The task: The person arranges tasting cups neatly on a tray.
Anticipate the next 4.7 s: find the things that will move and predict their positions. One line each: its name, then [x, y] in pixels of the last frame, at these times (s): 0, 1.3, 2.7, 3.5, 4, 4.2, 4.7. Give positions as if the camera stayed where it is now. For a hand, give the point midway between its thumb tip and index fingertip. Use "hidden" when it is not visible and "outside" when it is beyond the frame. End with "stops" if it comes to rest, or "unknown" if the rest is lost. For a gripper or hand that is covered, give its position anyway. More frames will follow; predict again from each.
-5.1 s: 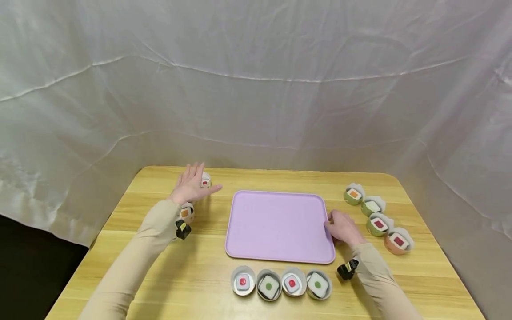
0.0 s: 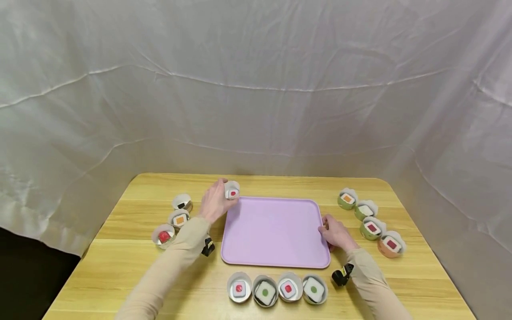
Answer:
white tasting cup with small red piece: [232, 190] [242, 203] stops
left hand: [234, 191] [244, 203] [244, 206] [242, 203] [240, 206] [238, 205] [229, 202]

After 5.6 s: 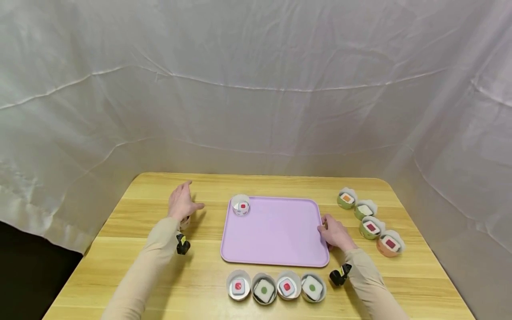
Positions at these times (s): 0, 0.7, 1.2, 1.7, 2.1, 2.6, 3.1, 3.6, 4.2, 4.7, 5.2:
tasting cup with black piece: [182, 201] [182, 201] [184, 201] [184, 201] [184, 201] [184, 200] [184, 196] [186, 192] [196, 187] [208, 184] [222, 184]
left hand: [199, 192] [193, 196] [190, 199] [188, 199] [188, 200] [186, 198] [185, 193] [187, 189] [199, 183] [211, 180] [225, 181]

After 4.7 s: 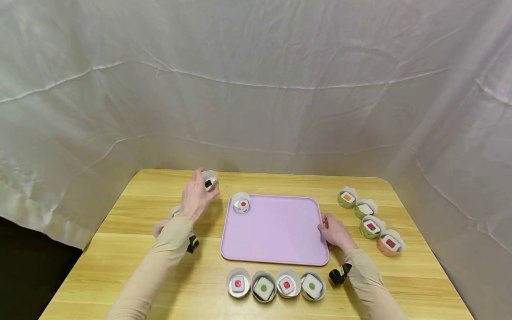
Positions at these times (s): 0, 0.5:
tasting cup with black piece: [209, 181] [223, 182]
left hand: [212, 178] [226, 179]

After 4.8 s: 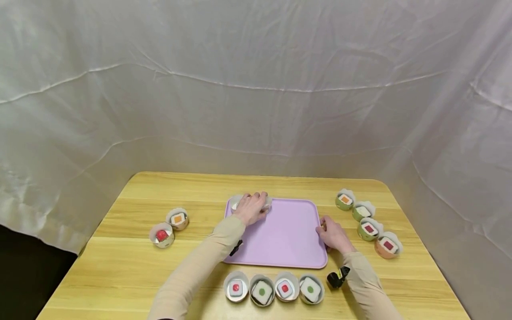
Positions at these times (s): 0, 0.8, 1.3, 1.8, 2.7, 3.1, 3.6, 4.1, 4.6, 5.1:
left hand: [267, 204] [267, 205] [267, 203] [267, 203] [238, 202] [220, 202] [193, 204] [186, 208] [185, 210] [185, 212]

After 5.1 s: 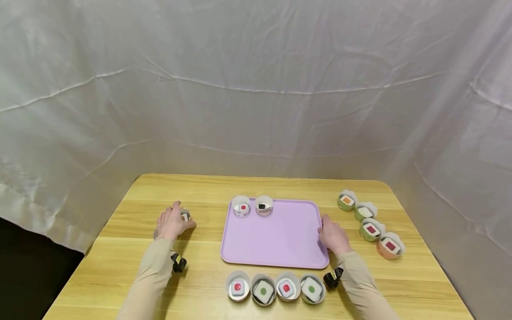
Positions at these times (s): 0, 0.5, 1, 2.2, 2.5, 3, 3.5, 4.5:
tasting cup with orange piece: [182, 219] [184, 218] [184, 216] [210, 207] [220, 205] [232, 203] [247, 201] [270, 195]
left hand: [188, 213] [188, 213] [186, 211] [214, 203] [224, 202] [237, 198] [250, 196] [274, 189]

